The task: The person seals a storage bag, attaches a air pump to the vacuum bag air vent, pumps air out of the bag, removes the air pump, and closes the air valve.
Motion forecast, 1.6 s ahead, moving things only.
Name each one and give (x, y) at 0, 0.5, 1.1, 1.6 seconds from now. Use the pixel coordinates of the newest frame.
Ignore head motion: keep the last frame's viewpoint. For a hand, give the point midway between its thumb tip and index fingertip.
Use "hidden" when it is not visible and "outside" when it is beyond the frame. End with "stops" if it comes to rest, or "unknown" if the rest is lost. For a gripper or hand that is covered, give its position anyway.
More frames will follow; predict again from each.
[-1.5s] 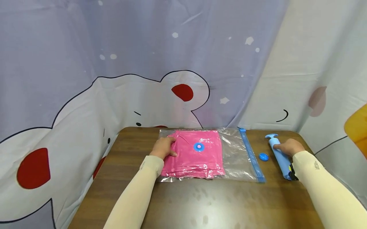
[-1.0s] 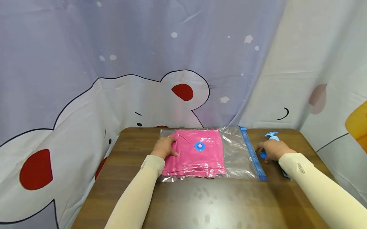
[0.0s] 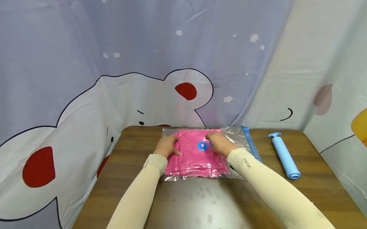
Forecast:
round blue valve cap: (211, 144) (202, 145) stops
right hand: (208, 141) (198, 144) stops

